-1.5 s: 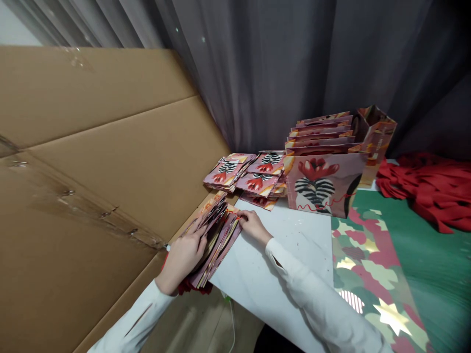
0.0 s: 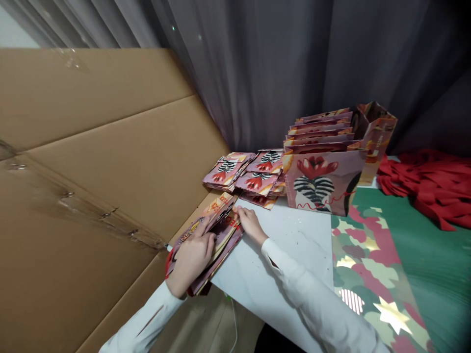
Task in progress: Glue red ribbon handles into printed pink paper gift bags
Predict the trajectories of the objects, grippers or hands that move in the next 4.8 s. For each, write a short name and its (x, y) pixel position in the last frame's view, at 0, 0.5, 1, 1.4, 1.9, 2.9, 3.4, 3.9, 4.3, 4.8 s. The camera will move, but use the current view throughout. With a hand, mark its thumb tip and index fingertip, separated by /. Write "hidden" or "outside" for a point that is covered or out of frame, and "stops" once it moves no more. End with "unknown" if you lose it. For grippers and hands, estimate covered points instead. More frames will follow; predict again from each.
stack of flat pink gift bags: (208, 241) (208, 238) (206, 237) (214, 249) (208, 231) (190, 223) (194, 229) (195, 220) (178, 250) (178, 250)
flat pink butterfly bags with red handles: hidden hidden (198, 223) (201, 219) (195, 167) (227, 168) (233, 167) (245, 164) (232, 219) (182, 219)
left hand: (212, 236)/(213, 241) (216, 240)/(213, 248) (215, 240)/(212, 247) (230, 262)/(221, 244) (221, 254)/(209, 232) (212, 231)/(207, 224) (200, 250)/(178, 241) (207, 243)/(203, 229) (148, 221)/(193, 210) (182, 230)/(180, 220)
right hand: (238, 206)/(235, 217) (235, 207)/(233, 213) (231, 211)/(231, 215) (230, 211)/(231, 210) (254, 172)/(258, 172) (277, 163)/(281, 161) (282, 161)/(286, 159) (295, 156)/(299, 154) (262, 169)/(265, 170) (256, 170)/(256, 173)

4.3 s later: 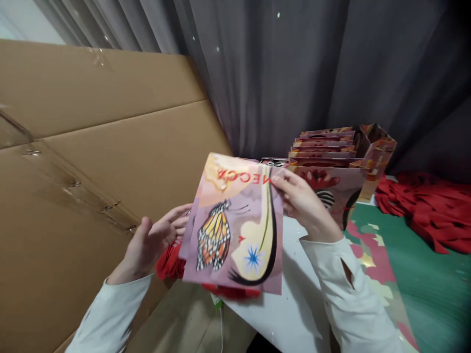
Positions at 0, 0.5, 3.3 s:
flat pink butterfly bags with red handles: (235, 224) (182, 220) hidden
left hand: (155, 218)/(196, 211) (182, 231)/(180, 220) unknown
right hand: (268, 177)/(271, 179) (263, 177)/(261, 181) unknown

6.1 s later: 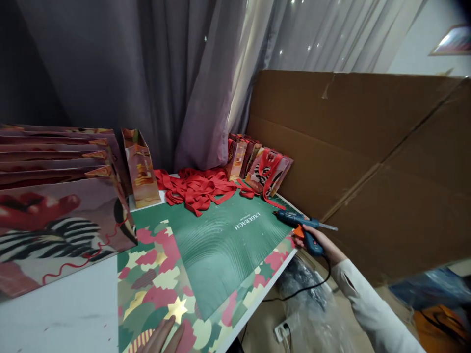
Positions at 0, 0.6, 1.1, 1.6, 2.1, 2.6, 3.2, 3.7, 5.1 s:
blue hot glue gun: (303, 229) (298, 220) (293, 221) stops
open pink printed gift bag: (59, 230) (59, 230) (59, 230) (53, 245) (118, 270) (114, 273) (113, 263) (117, 255) (113, 247)
red ribbon handle: hidden hidden hidden hidden hidden (190, 201) (182, 257) (188, 248) (189, 251)
right hand: (299, 226)/(297, 234) (298, 221)/(304, 230) (215, 224)/(211, 221) (74, 230)/(55, 232) (182, 226)/(180, 226) (198, 195)/(180, 189) (146, 306)/(132, 316) (160, 281)/(144, 284) (140, 299)/(141, 303)

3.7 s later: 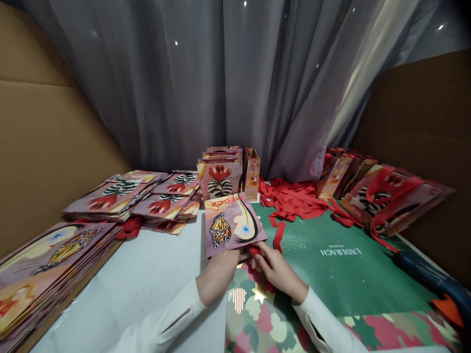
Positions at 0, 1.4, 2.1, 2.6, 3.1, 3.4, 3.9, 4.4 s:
red ribbon handle: (277, 242) (277, 245) (277, 245) (277, 245) (277, 245) (276, 245) (277, 248) (280, 252)
left hand: (238, 254)/(247, 250) (232, 255)/(238, 256) (238, 258)/(242, 257) (239, 257)/(244, 254) (240, 253)/(243, 252) (239, 255)/(242, 253) (234, 258)/(240, 259) (235, 258)/(239, 263)
right hand: (257, 255)/(248, 251) (244, 259)/(244, 262) (245, 257)/(247, 258) (246, 256)/(250, 255) (244, 259)/(249, 257) (247, 257)/(249, 257) (241, 257)/(247, 258) (240, 259)/(241, 264)

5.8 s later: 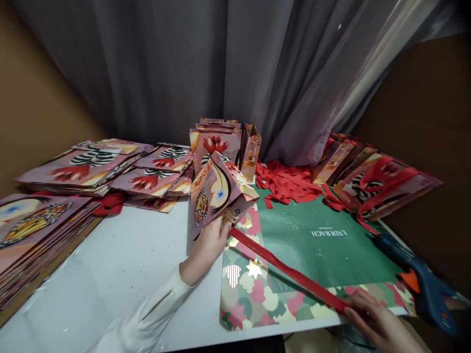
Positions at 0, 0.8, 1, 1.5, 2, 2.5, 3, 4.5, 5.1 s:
open pink printed gift bag: (219, 196) (224, 201) (225, 203) (229, 203) stops
red ribbon handle: (288, 272) (281, 264) (266, 265) (261, 266) (262, 267) (262, 266) (257, 262) stops
left hand: (227, 222)/(229, 217) (230, 231)/(233, 235) (228, 236)/(233, 243) (242, 236)/(237, 238) (242, 233)/(234, 236) (242, 234)/(234, 238) (242, 234)/(235, 238) (242, 236)/(237, 241) (242, 234)/(238, 241)
right hand: (343, 309)/(341, 310) (349, 232)/(333, 242) (256, 235)/(260, 250) (249, 238)/(250, 248) (252, 233)/(252, 244) (252, 231)/(251, 238) (250, 228)/(251, 237) (250, 231)/(254, 237) (251, 232)/(250, 235)

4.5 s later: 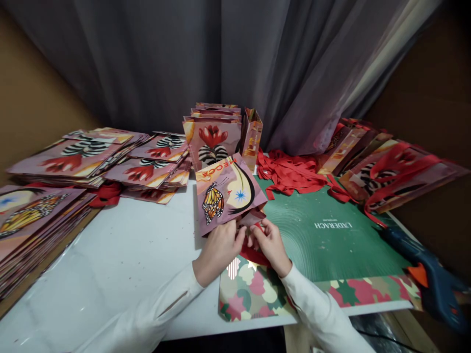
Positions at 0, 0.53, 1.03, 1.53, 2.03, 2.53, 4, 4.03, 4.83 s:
right hand: (249, 223)/(253, 230) (249, 225)/(249, 227) (248, 226)/(247, 226) (255, 222)/(246, 211) (255, 218)/(247, 208) (261, 209)/(251, 202) (265, 238)/(257, 231) (271, 236)/(264, 231) (276, 270)/(267, 260)

